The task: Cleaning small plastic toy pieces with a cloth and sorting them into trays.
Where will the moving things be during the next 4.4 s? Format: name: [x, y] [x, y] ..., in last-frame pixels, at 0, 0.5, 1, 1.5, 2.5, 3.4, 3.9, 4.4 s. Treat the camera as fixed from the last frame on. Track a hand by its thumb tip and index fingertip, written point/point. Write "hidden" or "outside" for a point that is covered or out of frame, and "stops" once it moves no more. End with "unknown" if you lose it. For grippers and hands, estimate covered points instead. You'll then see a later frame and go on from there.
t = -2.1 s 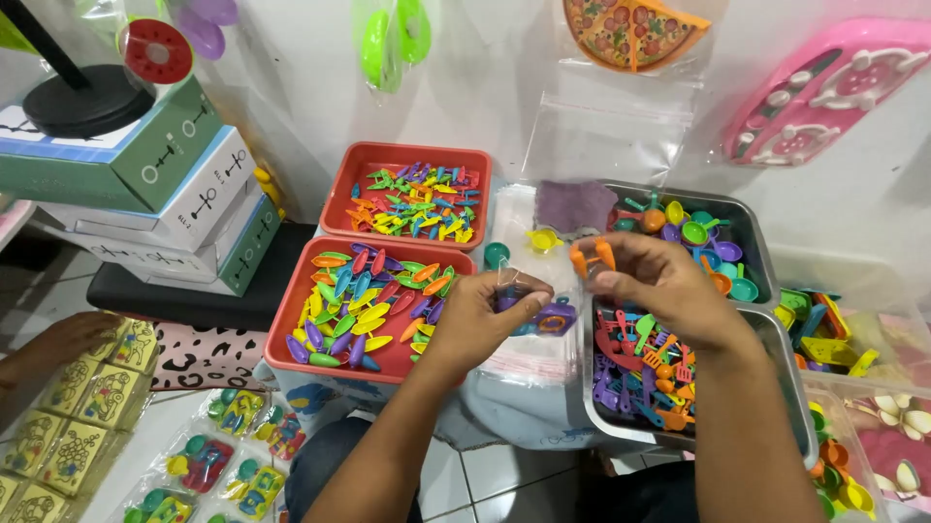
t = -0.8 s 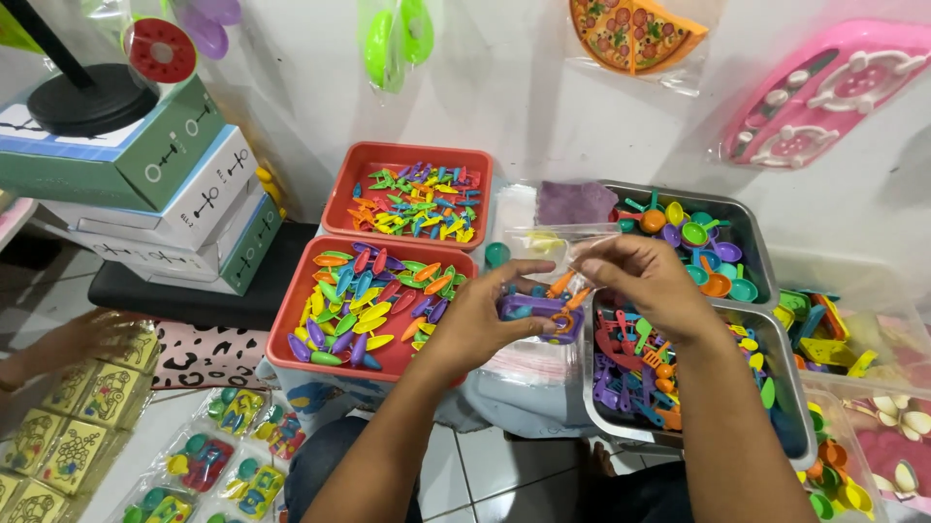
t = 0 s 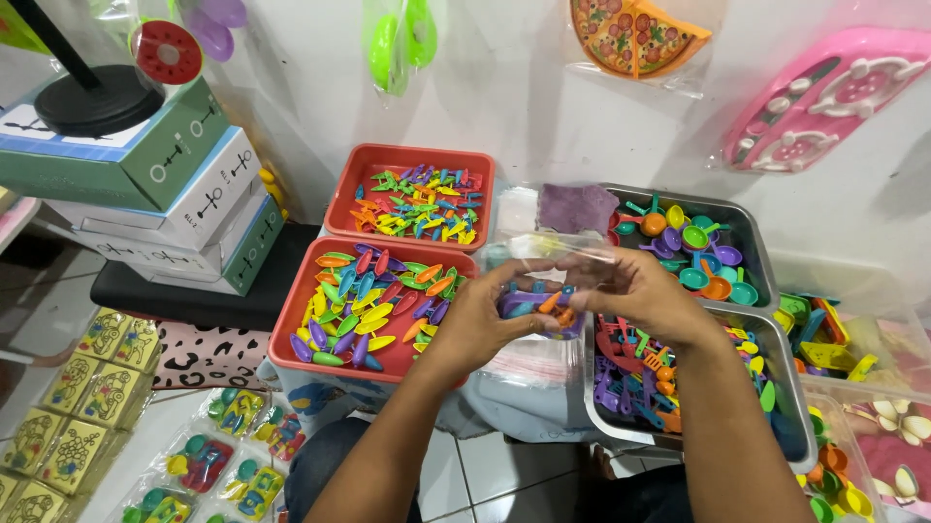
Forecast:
clear plastic bag with purple toy stove: [541, 291] [540, 289] [548, 297] [528, 321] [511, 309] [519, 327] [510, 325] [514, 320]
small orange toy food pieces: [557, 308] [557, 316] [557, 317] [543, 365] [524, 351] stops
yellow toy pot: [544, 244] [544, 244] [544, 244] [544, 244] hidden [565, 251] [540, 261] [525, 277]
left hand: [550, 328]/[543, 266] [546, 331]/[535, 282] [550, 295]/[528, 230] [526, 270]/[518, 219] [504, 249]/[522, 246] [542, 295]/[544, 256] [534, 287]/[538, 257] [522, 276]/[527, 238]
right hand: [573, 307]/[562, 264] [558, 310]/[549, 268] [573, 279]/[557, 273] [557, 355]/[531, 318] [527, 266]/[539, 222] [569, 260]/[573, 236] [547, 273]/[547, 251] [536, 286]/[612, 172]

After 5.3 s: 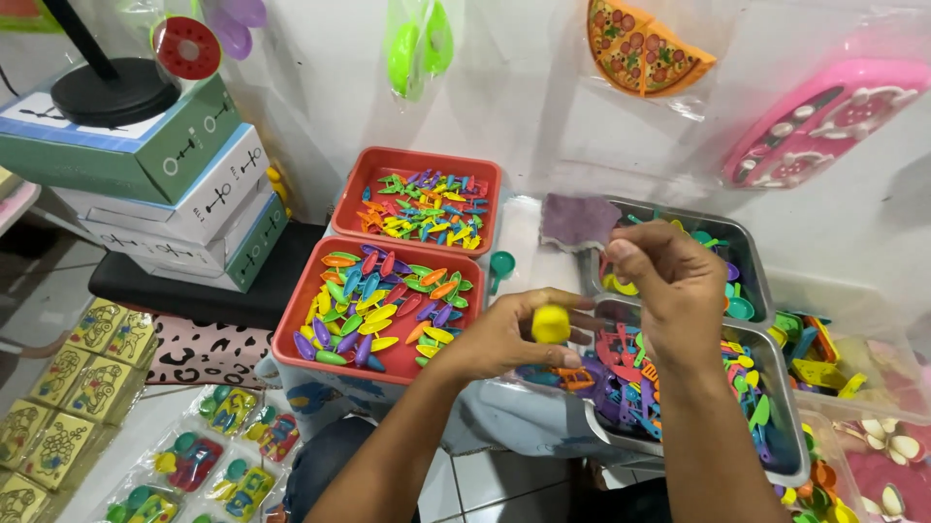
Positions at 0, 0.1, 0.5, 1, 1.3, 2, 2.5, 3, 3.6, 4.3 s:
clear plastic bag with purple toy stove: [570, 341] [570, 348] [518, 274] [486, 279] [520, 302] [598, 326] [569, 331] [555, 335] [549, 300] [551, 294]
small orange toy food pieces: [573, 378] [573, 383] [508, 302] [490, 299] [526, 327] [582, 377] [568, 371] [563, 364] [563, 325] [565, 343]
yellow toy pot: [550, 324] [551, 329] [484, 274] [459, 264] [496, 288] [547, 346] [539, 332] [532, 322] [519, 294] [529, 310]
teal toy frying pan: [500, 264] [500, 264] hidden hidden hidden [702, 239] [592, 295] [576, 315] [564, 299] [564, 312]
left hand: [571, 365]/[589, 302] [577, 360]/[592, 312] [517, 293]/[513, 257] [493, 279]/[486, 237] [534, 307]/[530, 264] [578, 375]/[586, 343] [574, 355]/[577, 324] [567, 346]/[567, 307] [550, 296]/[556, 260] [516, 269]/[530, 266]
right hand: [617, 244]/[617, 236] [633, 237]/[628, 229] [618, 222]/[600, 213] [521, 275]/[521, 277] [579, 252]/[584, 240] [729, 250]/[764, 241] [754, 233]/[782, 188] [625, 255]/[615, 231] [598, 277]/[593, 266] [596, 274]/[589, 278]

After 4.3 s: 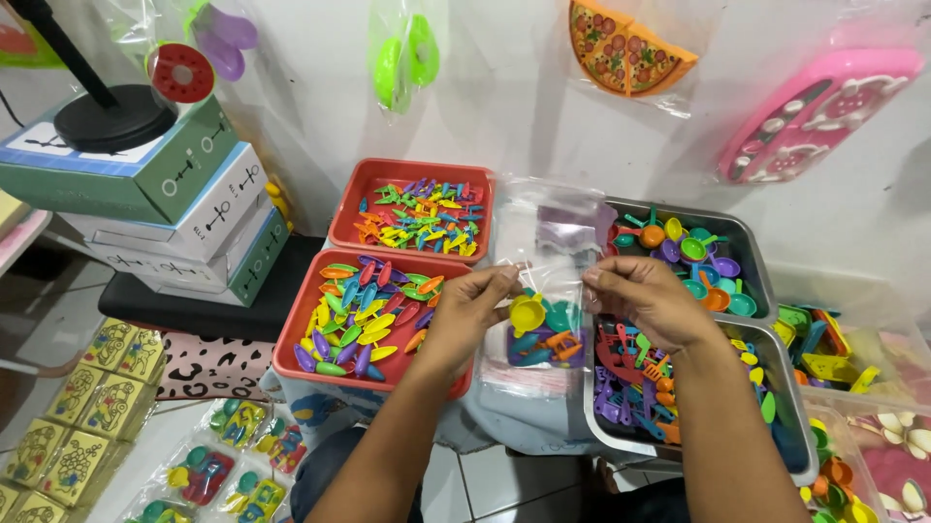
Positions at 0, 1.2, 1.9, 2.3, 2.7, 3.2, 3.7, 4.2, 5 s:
clear plastic bag with purple toy stove: [547, 298] [565, 293] [549, 268] [543, 270] [547, 282] [547, 285] [550, 293] [513, 290] [518, 288]
small orange toy food pieces: [563, 346] hidden [566, 298] [562, 296] [561, 308] [563, 304] [568, 313] hidden hidden
yellow toy pot: [527, 314] [538, 293] [518, 265] [517, 268] [524, 272] [526, 270] [530, 277] [516, 287] [518, 282]
teal toy frying pan: [560, 315] [578, 296] [557, 262] [557, 263] [560, 274] [562, 271] [564, 277] hidden hidden
left hand: [510, 275]/[525, 271] [517, 265]/[515, 254] [545, 297]/[542, 283] [548, 307]/[537, 272] [550, 317]/[536, 265] [548, 312]/[534, 275] [500, 278]/[541, 273] [487, 263]/[540, 257] [500, 276]/[553, 266]
right hand: [592, 275]/[585, 280] [594, 280]/[597, 274] [745, 219]/[641, 210] [576, 293]/[579, 242] [571, 307]/[567, 255] [573, 303]/[565, 270] [567, 314]/[565, 255] [496, 315]/[507, 240] [522, 296]/[501, 250]

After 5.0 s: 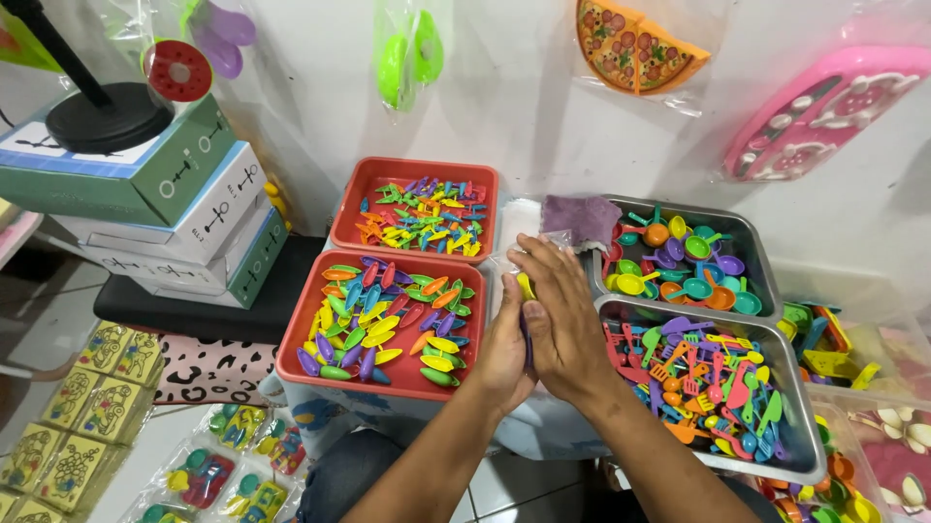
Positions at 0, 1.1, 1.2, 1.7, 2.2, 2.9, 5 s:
clear plastic bag with purple toy stove: [524, 291] [544, 274] [548, 265] [252, 288] outside outside hidden
small orange toy food pieces: hidden [562, 293] [566, 286] [293, 309] outside hidden hidden
yellow toy pot: [524, 285] [517, 260] [525, 252] [221, 293] outside outside hidden
teal toy frying pan: hidden [556, 255] [564, 250] [272, 264] outside [194, 513] hidden
left hand: [505, 278]/[557, 268] [522, 274]/[537, 259] [555, 303]/[540, 263] [269, 345]/[244, 288] outside outside unknown
right hand: [529, 300]/[507, 252] [583, 283]/[583, 266] [589, 277]/[590, 261] [454, 433]/[443, 386] [384, 462]/[378, 437] [402, 472]/[393, 460] [441, 149]/[442, 149]

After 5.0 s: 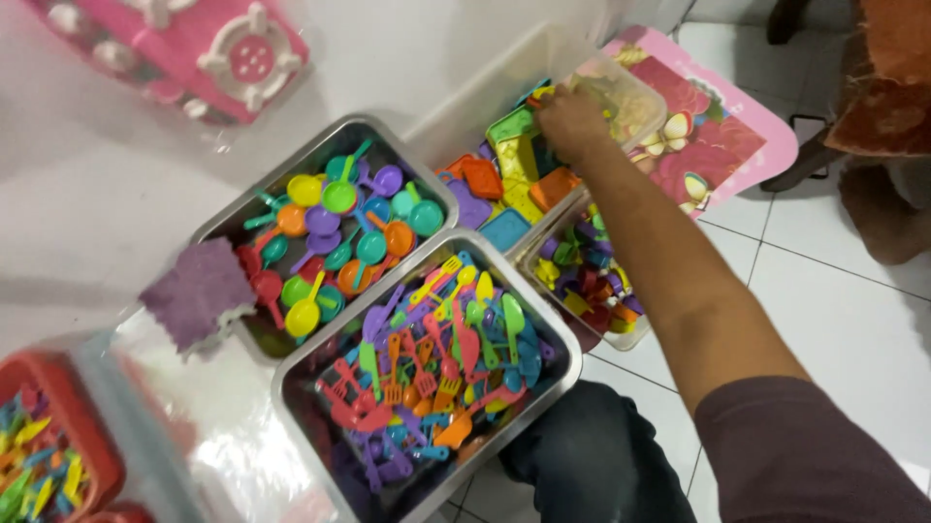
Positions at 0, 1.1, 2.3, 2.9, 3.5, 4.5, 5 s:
blue toy stove: hidden [576, 251] [597, 242] [657, 260] [640, 295] [641, 279] [618, 238]
purple and grey cloth: [199, 293] [199, 293] [741, 211] [588, 306] [703, 279] [623, 286] [577, 286]
right hand: [549, 126]/[548, 126] [631, 475]/[670, 397] [754, 221]/[766, 211] [653, 361]/[656, 292] [765, 348]/[789, 291] [689, 341]/[695, 279] [635, 358]/[634, 281]

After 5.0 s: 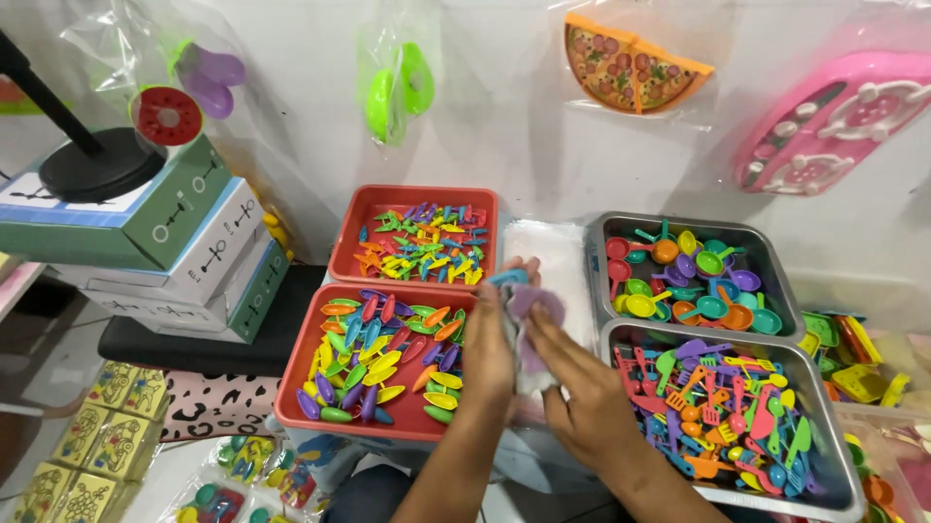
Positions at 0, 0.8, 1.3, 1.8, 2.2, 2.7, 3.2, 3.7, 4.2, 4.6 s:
blue toy stove: [508, 289] [480, 300] [520, 327] [566, 359] [586, 326] [541, 300] [551, 300] [546, 302] [556, 299] [552, 327]
purple and grey cloth: [532, 328] [521, 355] [570, 316] [598, 317] [634, 315] [561, 331] [556, 336] [548, 348] [565, 329] [598, 326]
left hand: [484, 291]/[528, 267] [437, 287]/[474, 256] [548, 331]/[569, 358] [558, 316]/[553, 287] [611, 357]/[566, 273] [515, 296]/[552, 268] [513, 295]/[564, 274] [518, 297]/[552, 270] [545, 314]/[578, 287] [526, 301]/[560, 278]
right hand: [560, 389]/[532, 322] [545, 415]/[509, 357] [584, 369]/[563, 299] [619, 351]/[603, 310] [666, 300]/[656, 296] [586, 366]/[560, 319] [573, 368]/[545, 324] [570, 374]/[545, 330] [588, 357]/[571, 307] [615, 333]/[583, 307]

